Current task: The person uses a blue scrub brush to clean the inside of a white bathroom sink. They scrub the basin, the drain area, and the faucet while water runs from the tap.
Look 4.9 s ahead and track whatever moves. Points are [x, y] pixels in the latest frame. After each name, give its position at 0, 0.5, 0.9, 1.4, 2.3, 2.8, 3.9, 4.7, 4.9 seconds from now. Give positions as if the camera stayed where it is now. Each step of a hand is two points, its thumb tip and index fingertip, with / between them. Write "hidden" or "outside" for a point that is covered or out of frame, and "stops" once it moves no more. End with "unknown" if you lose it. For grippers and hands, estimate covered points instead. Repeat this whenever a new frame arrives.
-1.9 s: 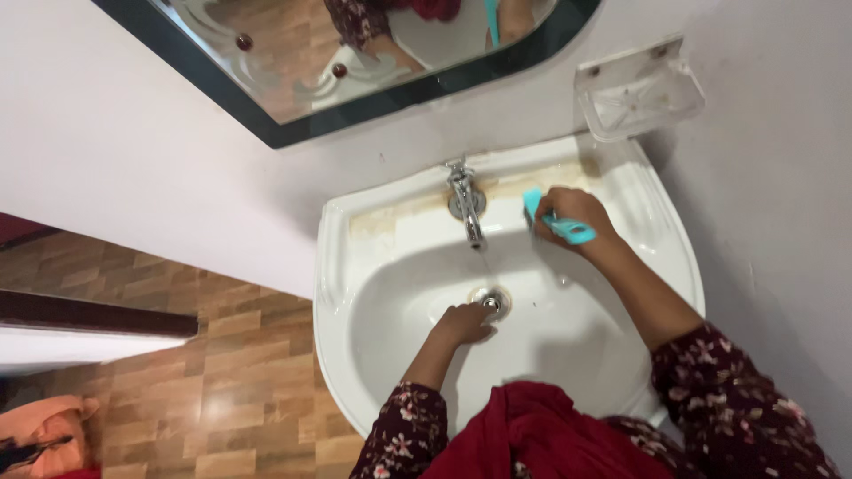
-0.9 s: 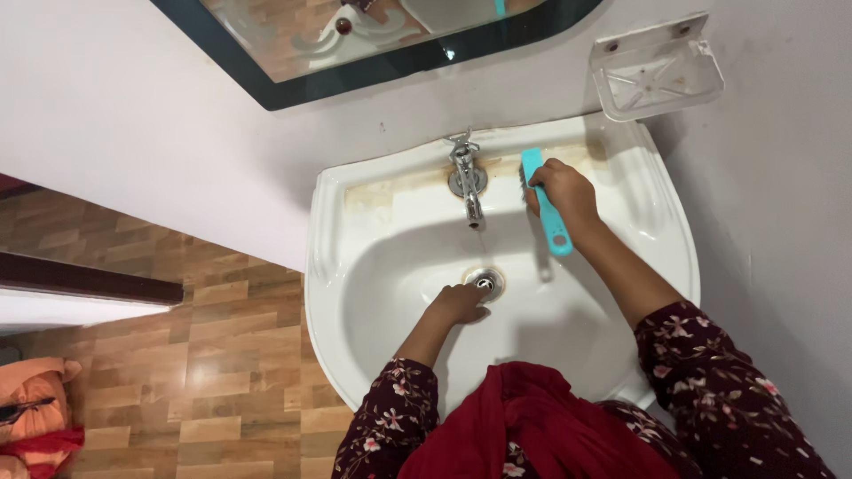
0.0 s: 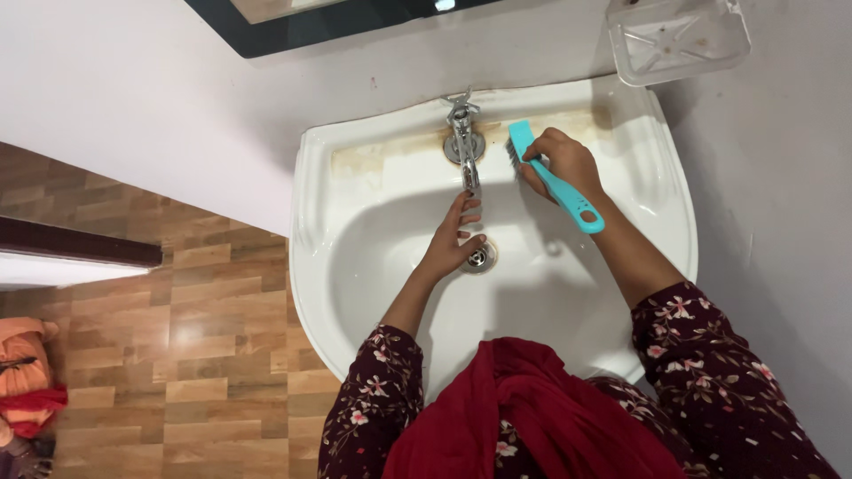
left hand: [483, 240]/[468, 193] [492, 249]/[478, 190] [488, 245]/[469, 186] [475, 254]/[497, 213] [484, 221]/[498, 186] [485, 217]/[492, 188] [487, 235]/[491, 204] [475, 102]/[466, 87] [483, 97]/[461, 78]

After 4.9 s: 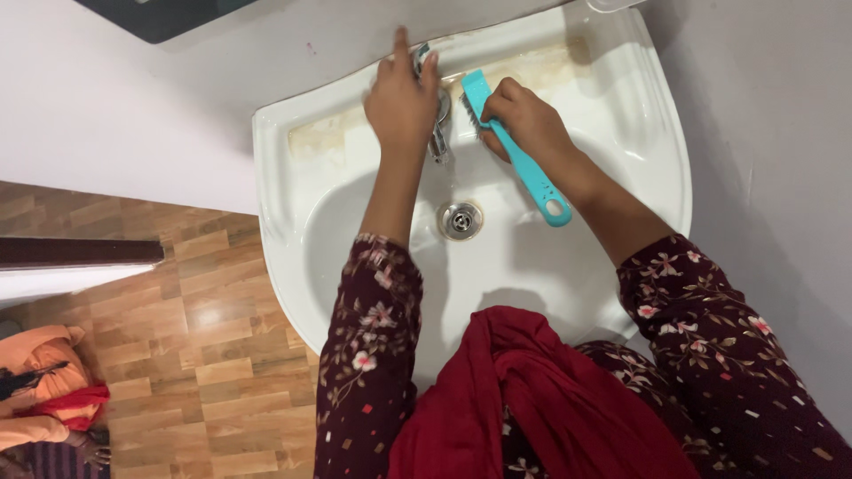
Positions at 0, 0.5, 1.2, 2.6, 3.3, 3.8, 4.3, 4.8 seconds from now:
left hand: [432, 50]/[404, 30] [434, 200]/[432, 164] [449, 203]/[432, 159] [457, 171]/[444, 161] [470, 173]/[453, 163] [470, 173]/[448, 145] [425, 208]/[436, 217] [420, 172]/[423, 184]

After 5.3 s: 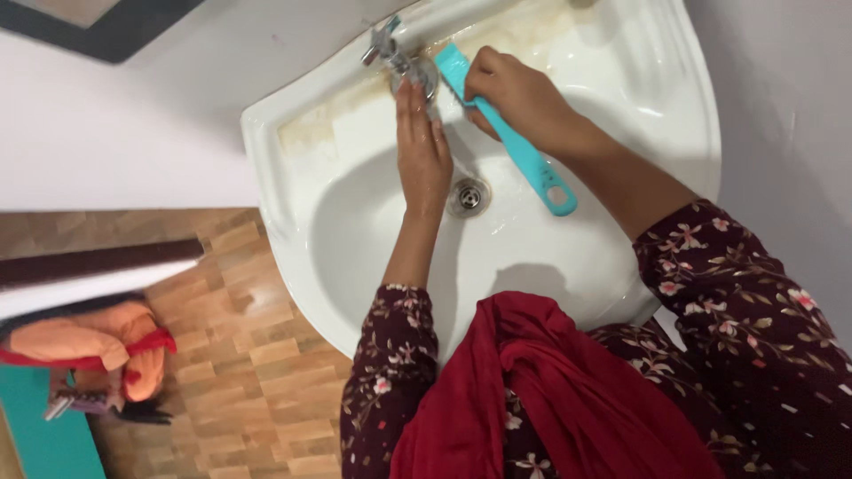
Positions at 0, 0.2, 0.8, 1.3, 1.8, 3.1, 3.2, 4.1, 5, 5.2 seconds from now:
turquoise scrub brush: [505, 130] [548, 78] [496, 72] [550, 95] [495, 111] [562, 31] [553, 47] [560, 8] [559, 5] outside
left hand: [432, 115]/[418, 77] [426, 137]/[412, 101] [434, 145]/[418, 118] [434, 153]/[422, 121] [426, 158]/[421, 130] [421, 162]/[421, 134] [422, 160]/[422, 133] [402, 136]/[401, 146] [424, 135]/[443, 133] [434, 130]/[445, 138]
right hand: [474, 117]/[472, 100] [465, 72]/[472, 62] [429, 56]/[436, 52] [468, 89]/[473, 82] [455, 101]/[449, 101] [482, 47]/[480, 43] [476, 49]/[477, 46] [483, 39]/[485, 35] stops

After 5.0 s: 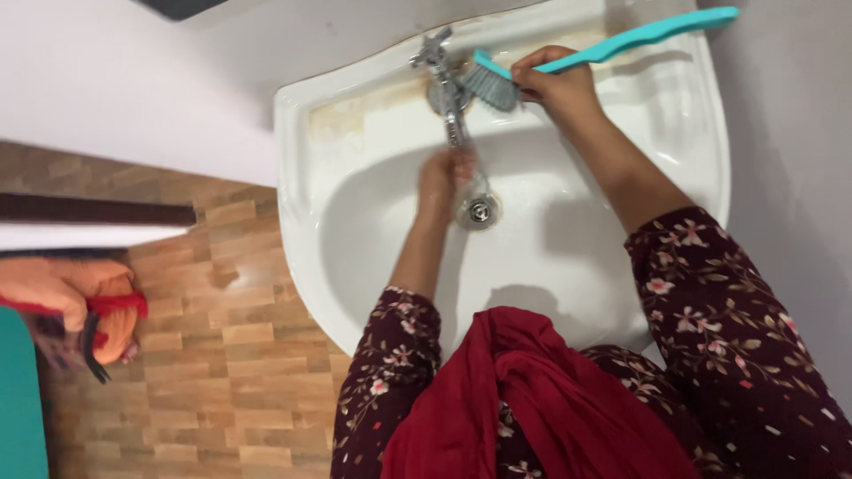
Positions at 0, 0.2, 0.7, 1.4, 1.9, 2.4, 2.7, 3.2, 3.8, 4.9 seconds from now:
turquoise scrub brush: [592, 55] [600, 52] [602, 56] [590, 66] [595, 58] [595, 56] [596, 58] [601, 54] [611, 52] [570, 59]
left hand: [448, 148]/[465, 150] [457, 146]/[466, 155] [458, 140]/[461, 150] [439, 69]/[437, 54] [453, 143]/[470, 149] [411, 126]/[415, 138] outside [463, 166]/[478, 169] [432, 141]/[434, 150] [439, 196]/[448, 188]

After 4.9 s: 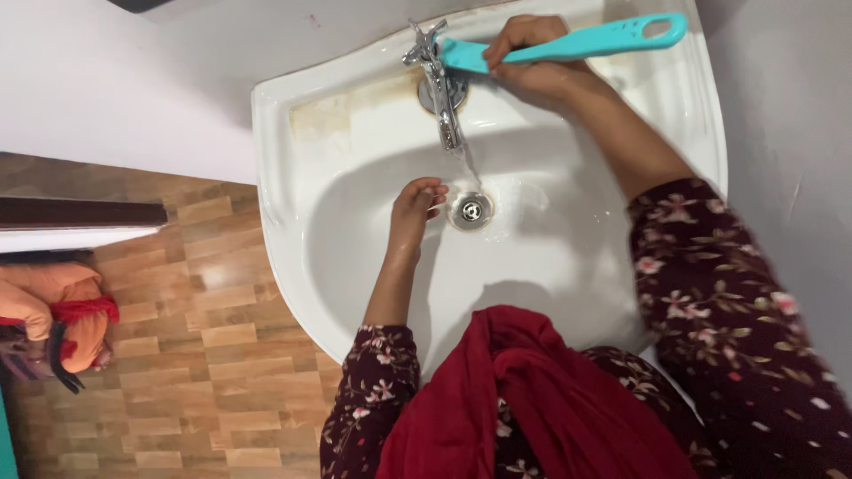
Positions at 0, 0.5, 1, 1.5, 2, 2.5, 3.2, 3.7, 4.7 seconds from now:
turquoise scrub brush: [559, 49] [615, 27] [600, 57] [559, 101] [549, 105] [540, 119] [565, 99] [572, 95] [608, 64]
left hand: [429, 193]/[438, 185] [481, 162]/[490, 161] [460, 160]/[477, 153] [467, 157]/[479, 151] [469, 157]/[479, 151] [473, 158]/[483, 150] [471, 159]/[480, 151] [472, 162]/[480, 150] [477, 161]/[482, 159]
right hand: [499, 72]/[498, 66] [541, 52]/[540, 44] [534, 71]/[534, 64] [506, 100]/[503, 91] [497, 97]/[499, 87] [490, 108]/[492, 100] [503, 102]/[502, 92] [508, 111]/[508, 104] [533, 87]/[534, 77]

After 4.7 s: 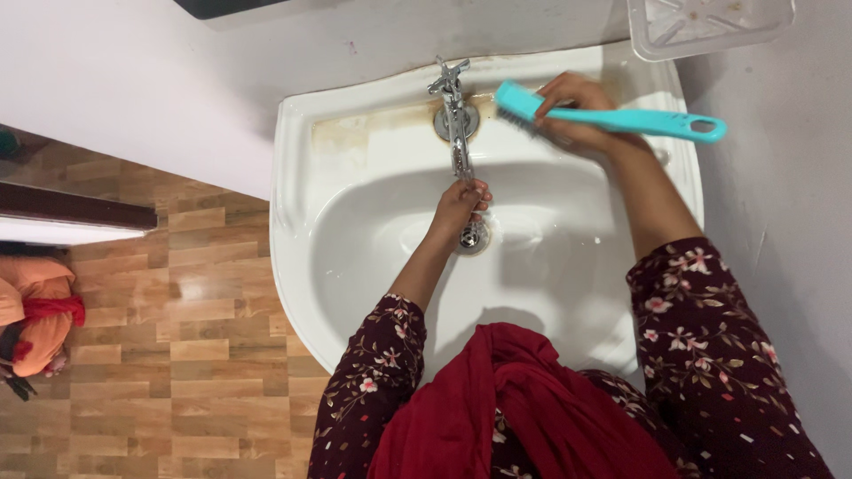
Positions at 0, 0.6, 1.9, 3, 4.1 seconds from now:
turquoise scrub brush: [603, 117] [614, 107] [517, 174] [634, 128] [635, 116]
chrome cross tap handle: [447, 76] [447, 76] [447, 76] [467, 71] [450, 67]
left hand: [480, 191]/[485, 190] [478, 192]/[482, 191] [413, 147]/[411, 138] [487, 81]/[477, 77] [457, 195]/[457, 181]
right hand: [538, 129]/[540, 121] [540, 122]/[545, 115] [483, 202]/[479, 195] [586, 139]/[588, 130] [591, 110]/[594, 106]

